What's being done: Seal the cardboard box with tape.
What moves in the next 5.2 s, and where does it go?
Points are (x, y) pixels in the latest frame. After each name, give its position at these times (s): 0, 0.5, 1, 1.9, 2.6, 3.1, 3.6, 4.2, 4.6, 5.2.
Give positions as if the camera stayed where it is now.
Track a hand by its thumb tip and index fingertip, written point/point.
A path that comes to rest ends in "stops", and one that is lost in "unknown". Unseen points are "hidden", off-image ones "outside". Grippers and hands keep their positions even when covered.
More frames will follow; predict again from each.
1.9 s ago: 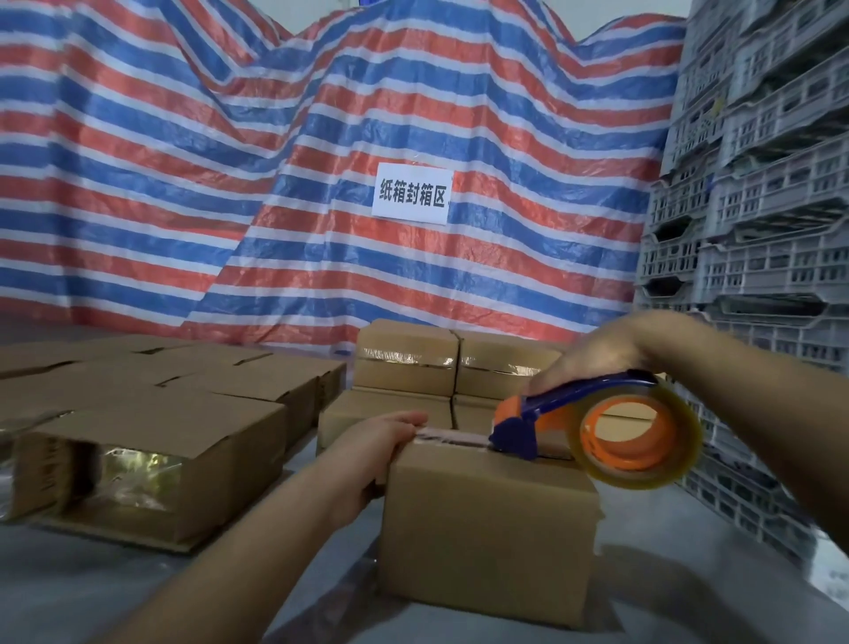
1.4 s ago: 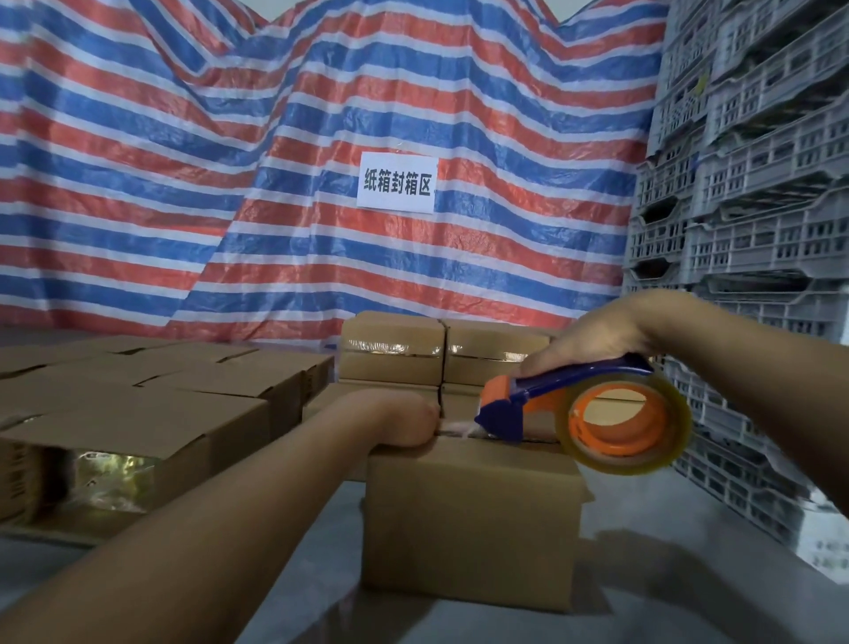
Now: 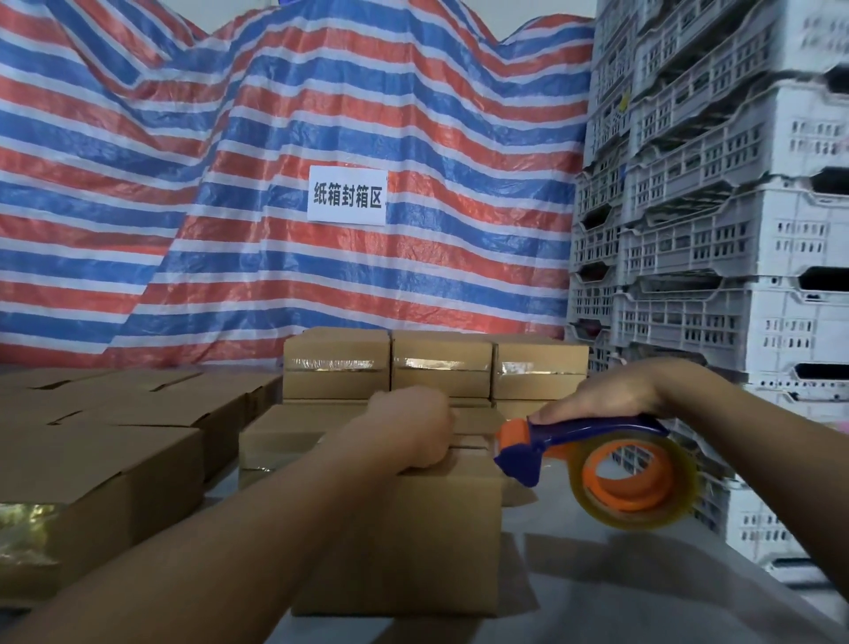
orange and blue tape dispenser: (600, 465) (646, 442) (626, 505) (640, 510) stops
small brown cardboard box: (405, 528) (408, 535) (411, 535) (411, 534) (412, 530) (393, 528) (400, 522) (424, 534) (455, 474) (599, 389)
left hand: (450, 415)/(442, 420) (477, 445)/(468, 456) (479, 434)/(471, 441) (476, 449)/(477, 464) (462, 392)/(470, 400) (305, 385)/(321, 404) (330, 417)/(339, 431) (346, 427)/(339, 491) (377, 410)/(374, 430) (543, 355)/(545, 371)
right hand: (527, 415)/(571, 455) (573, 392)/(599, 434) (567, 481)/(627, 475) (494, 444)/(515, 473) (519, 422)/(495, 424) (500, 415)/(493, 432) (483, 415)/(475, 439) (495, 432)/(485, 476) (520, 418)/(489, 443) (640, 349)/(624, 361)

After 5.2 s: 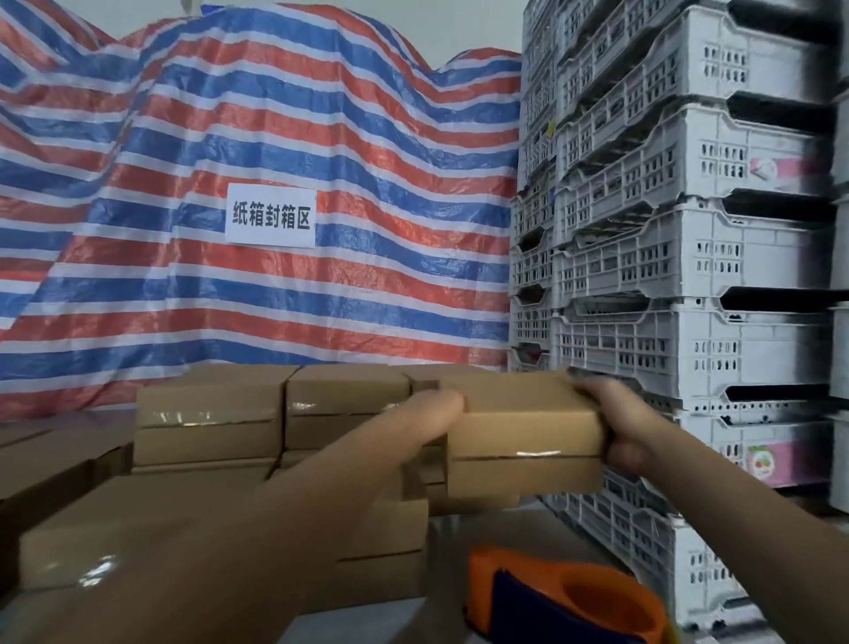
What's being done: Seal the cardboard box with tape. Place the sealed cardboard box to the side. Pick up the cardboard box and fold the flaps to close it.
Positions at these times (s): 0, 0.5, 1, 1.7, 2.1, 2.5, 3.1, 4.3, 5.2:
small brown cardboard box: (523, 436) (506, 507) (493, 505) stops
small brown cardboard box: outside outside outside outside outside outside outside (283, 581) (325, 582)
left hand: (458, 395)/(462, 415) (445, 463)/(434, 463) (450, 425)/(438, 453) (66, 559)/(70, 580) outside outside outside (34, 496)/(78, 515) (99, 505)/(119, 554)
right hand: (568, 383)/(552, 398) (539, 457)/(525, 474) (546, 418)/(548, 445) (202, 516)/(194, 517) (46, 564)/outside outside outside (261, 478)/(279, 489) (351, 495)/(301, 555)

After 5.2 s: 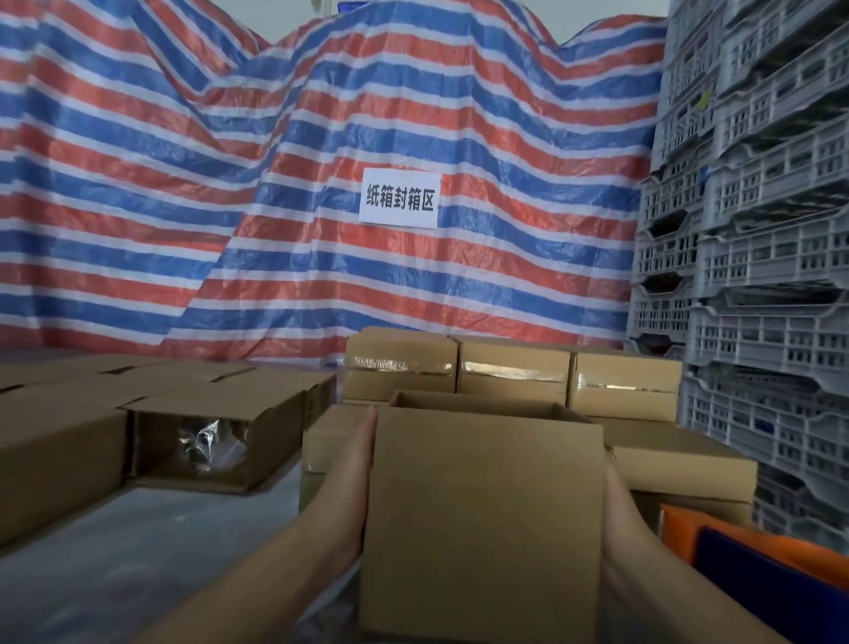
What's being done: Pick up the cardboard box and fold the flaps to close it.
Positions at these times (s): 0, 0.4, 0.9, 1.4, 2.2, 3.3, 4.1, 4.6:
small brown cardboard box: (483, 520) (483, 535) (483, 539) (484, 532) (484, 535) (485, 542) (486, 548) (489, 563)
left hand: (387, 411)/(419, 446) (375, 396)/(425, 417) (410, 422)/(434, 442) (411, 428)/(429, 436) (401, 435)/(413, 426) (411, 441)/(415, 434) (413, 446)/(412, 453) (562, 517)/(531, 436)
right hand: (568, 436)/(546, 473) (573, 431)/(546, 473) (574, 423)/(543, 468) (577, 418)/(534, 455) (547, 457)/(528, 481) (543, 441)/(530, 430) (542, 451)/(528, 437) (541, 447)/(533, 440)

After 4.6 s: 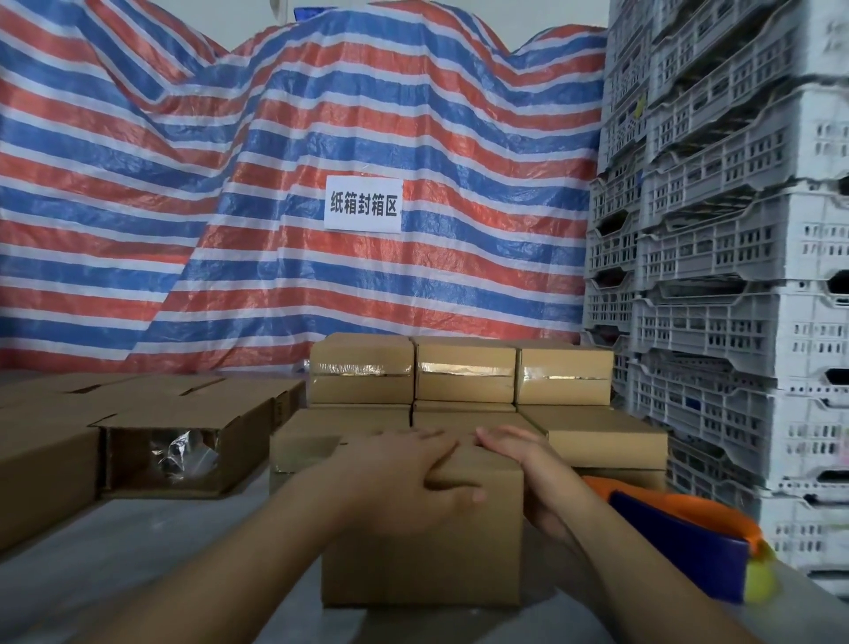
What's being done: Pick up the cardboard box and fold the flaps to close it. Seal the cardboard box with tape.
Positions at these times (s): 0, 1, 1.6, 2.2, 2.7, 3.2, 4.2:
orange and blue tape dispenser: (687, 538) (638, 519) (490, 372) (460, 388) (475, 388) (488, 388) (469, 401)
left hand: (484, 489)/(467, 426) (472, 469)/(459, 427) (397, 376)/(432, 416) (364, 344)/(391, 371) (368, 397)/(382, 387) (341, 416)/(338, 401) (322, 464)/(318, 471)
right hand: (472, 434)/(472, 429) (606, 492)/(671, 526) (469, 298)/(458, 342) (422, 320)/(422, 356) (419, 335)/(427, 363) (433, 332)/(440, 359) (397, 360)/(425, 382)

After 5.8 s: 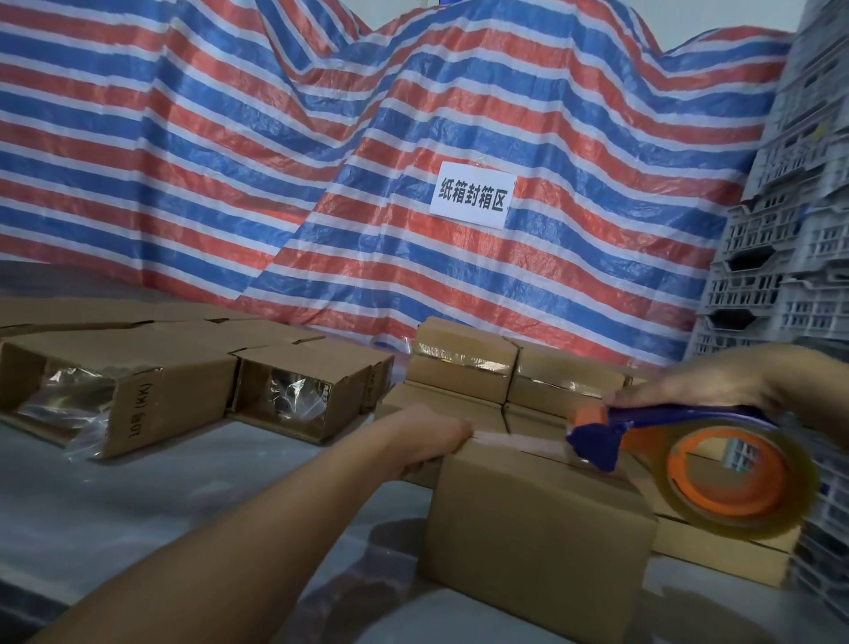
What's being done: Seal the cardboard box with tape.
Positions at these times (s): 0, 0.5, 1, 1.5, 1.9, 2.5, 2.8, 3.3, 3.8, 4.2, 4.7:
orange and blue tape dispenser: (696, 462) (710, 482) (789, 517) (807, 534) (848, 573) outside outside (790, 574) outside outside outside
left hand: (469, 420)/(451, 448) (564, 473)/(536, 429) (562, 493)/(538, 428) (646, 539)/(600, 473) (654, 541)/(615, 473) (662, 552)/(639, 475) (665, 552)/(638, 473) (662, 555)/(639, 470) (663, 553)/(642, 482) (662, 552)/(646, 484) (658, 474)/(633, 385)
right hand: (614, 413)/(606, 414) (602, 413)/(619, 442) (667, 438)/(704, 488) (679, 439)/(700, 493) (703, 469)/(741, 527) (746, 463)/(791, 526) (676, 476)/(741, 492) (700, 516)/(757, 525) (721, 498)/(757, 546) (644, 428)/(599, 449) (657, 438)/(616, 452)

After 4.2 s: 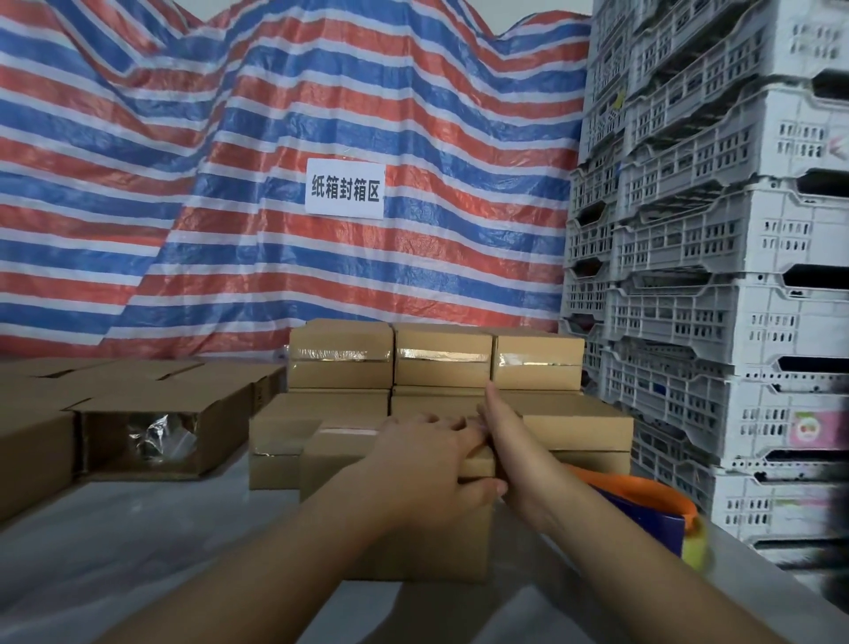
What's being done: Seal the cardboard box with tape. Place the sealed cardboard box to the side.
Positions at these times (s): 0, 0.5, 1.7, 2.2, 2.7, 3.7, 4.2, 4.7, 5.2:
small brown cardboard box: (405, 515) (403, 510) (397, 515) (401, 522) (350, 345) (335, 374) (318, 373) stops
left hand: (502, 481)/(493, 427) (477, 418)/(457, 346) (335, 434)/(326, 459) (308, 452)/(318, 480) (248, 281)/(276, 313) (258, 317)/(267, 353) (233, 397)/(248, 429) (214, 466)/(222, 490) outside
right hand: (481, 380)/(460, 408) (492, 386)/(475, 407) (451, 420)/(467, 477) (481, 457)/(454, 484) (432, 299)/(399, 318) (397, 332)/(371, 350) (372, 414)/(359, 437) (360, 484)/(356, 503) (123, 390)/(162, 341)

